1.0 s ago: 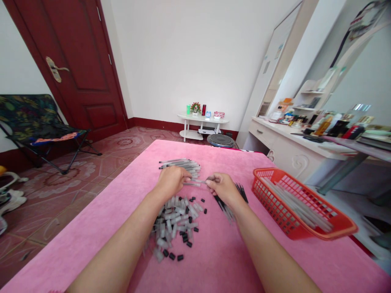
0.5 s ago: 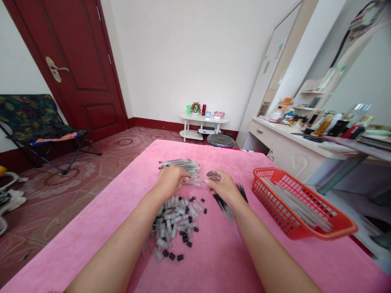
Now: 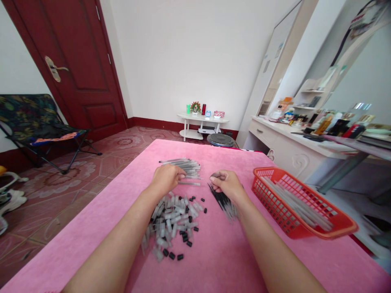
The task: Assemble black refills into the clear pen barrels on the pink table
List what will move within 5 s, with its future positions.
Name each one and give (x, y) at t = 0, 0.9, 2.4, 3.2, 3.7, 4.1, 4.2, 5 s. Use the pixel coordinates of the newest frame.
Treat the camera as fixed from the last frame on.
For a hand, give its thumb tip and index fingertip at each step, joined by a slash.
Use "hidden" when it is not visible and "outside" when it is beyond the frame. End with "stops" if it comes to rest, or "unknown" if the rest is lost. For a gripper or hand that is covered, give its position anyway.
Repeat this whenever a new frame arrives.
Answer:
clear pen barrel: (185, 176) (186, 178) (203, 175) (273, 149) (282, 174) hidden hidden hidden
clear pen barrel: (189, 183) (189, 183) (189, 183) (189, 183) (189, 183) (189, 183) (190, 183) (201, 175)
left hand: (182, 176)/(186, 176) (178, 174)/(183, 174) (205, 173)/(207, 176) (195, 168)/(200, 168) (189, 167)/(193, 169) unknown
right hand: (210, 180)/(210, 180) (211, 183)/(212, 189) (224, 163)/(219, 172) (271, 151)/(273, 145) (278, 168)/(277, 166) (238, 168)/(237, 168) (233, 170)/(232, 170) (208, 180)/(207, 188)

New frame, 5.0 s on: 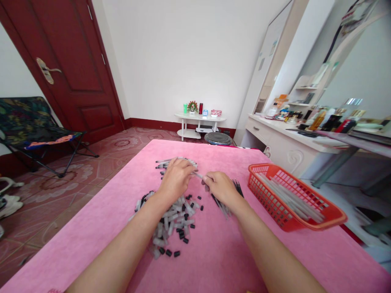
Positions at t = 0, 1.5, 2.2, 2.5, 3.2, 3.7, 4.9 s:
clear pen barrel: (197, 173) (180, 166) (183, 170) (183, 171) stops
left hand: (193, 175)/(199, 173) (173, 155)/(174, 157) (175, 159)/(175, 160) (176, 161)/(178, 161) stops
right hand: (203, 178)/(203, 186) (183, 198)/(183, 199) (193, 179)/(195, 185) (194, 181)/(195, 183) (194, 179)/(194, 186) (194, 182)/(194, 181) (192, 186)/(195, 188)

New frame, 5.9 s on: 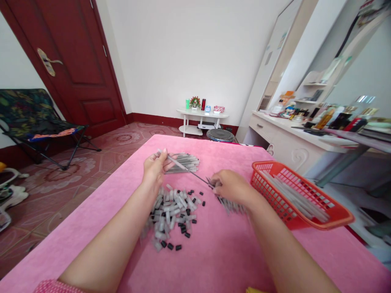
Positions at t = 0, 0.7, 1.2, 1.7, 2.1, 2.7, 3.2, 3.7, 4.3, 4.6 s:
clear pen barrel: (177, 163) (199, 171) (247, 156) (297, 168) hidden hidden hidden hidden hidden hidden
clear pen barrel: hidden hidden hidden hidden hidden hidden (192, 167) (186, 161) (189, 164) (189, 164)
black pen refill: (202, 179) (205, 193) stops
left hand: (169, 150)/(169, 153) (201, 163)/(201, 167) (178, 154)/(179, 158) (181, 155)/(180, 160) (178, 153)/(177, 158) (177, 157)/(177, 158) (188, 175)/(189, 174) (191, 159)/(190, 161) (194, 162)/(191, 163) (193, 163)/(191, 163)
right hand: (216, 190)/(211, 187) (203, 180)/(202, 168) (241, 165)/(241, 161) (297, 168)/(295, 170) (252, 168)/(249, 167) (192, 172)/(188, 172) (200, 167)/(198, 161) (201, 173)/(197, 184) (203, 177)/(201, 184) (201, 179)/(200, 183)

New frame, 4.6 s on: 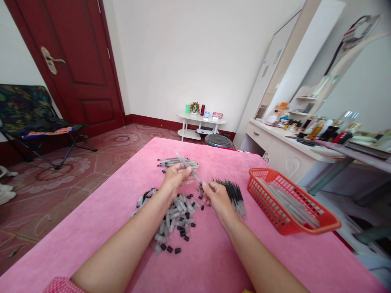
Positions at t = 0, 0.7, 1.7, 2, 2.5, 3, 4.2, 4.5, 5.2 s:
clear pen barrel: (190, 168) (190, 169) (184, 167) (189, 170) (178, 162) (207, 175) (220, 177) (237, 170) hidden
left hand: (195, 167)/(192, 168) (195, 169)/(192, 169) (189, 165)/(186, 168) (194, 167)/(191, 170) (183, 162)/(182, 163) (204, 167)/(205, 164) (165, 155)/(165, 158) (173, 157)/(172, 159) (190, 166)/(187, 168)
right hand: (202, 184)/(200, 188) (202, 184)/(202, 190) (190, 203)/(190, 199) (200, 190)/(199, 194) (226, 194)/(232, 198) (212, 191)/(209, 192) (226, 187)/(227, 187) (237, 181)/(237, 181) (266, 179)/(269, 176)

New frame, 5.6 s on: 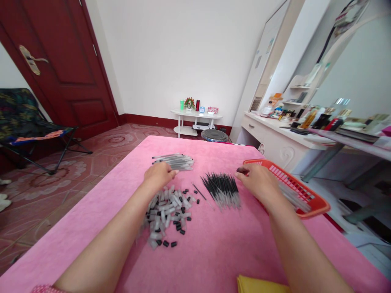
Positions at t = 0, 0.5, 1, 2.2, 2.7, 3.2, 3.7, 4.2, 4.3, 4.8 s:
left hand: (179, 173)/(173, 179) (176, 171)/(178, 169) (178, 170)/(179, 172) (184, 173)/(182, 173) (182, 173)/(179, 173) stops
right hand: (237, 173)/(238, 172) (222, 177)/(221, 177) (218, 180)/(218, 180) (199, 181)/(200, 191) (198, 184)/(198, 186) (199, 183)/(198, 192) (198, 187)/(198, 187) (197, 189)/(198, 191) stops

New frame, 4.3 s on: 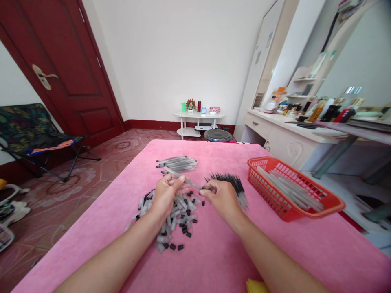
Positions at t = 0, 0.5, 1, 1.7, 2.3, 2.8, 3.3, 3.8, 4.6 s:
clear pen barrel: (183, 178) (181, 178) (180, 178) (175, 174) (184, 173) (173, 166) (193, 179) (206, 198) (197, 195)
left hand: (187, 177)/(183, 178) (185, 177)/(181, 178) (183, 175)/(180, 176) (176, 172)/(173, 172) (190, 175)/(185, 175) (176, 165)/(175, 166) (198, 185)/(197, 189) (189, 181)/(197, 176) (190, 187)/(182, 194)
right hand: (202, 191)/(203, 193) (199, 191)/(200, 193) (200, 192)/(202, 195) (196, 204)/(199, 204) (200, 199)/(196, 187) (227, 184)/(224, 178) (198, 198)/(197, 191) (206, 200)/(201, 207) (212, 202)/(208, 210)

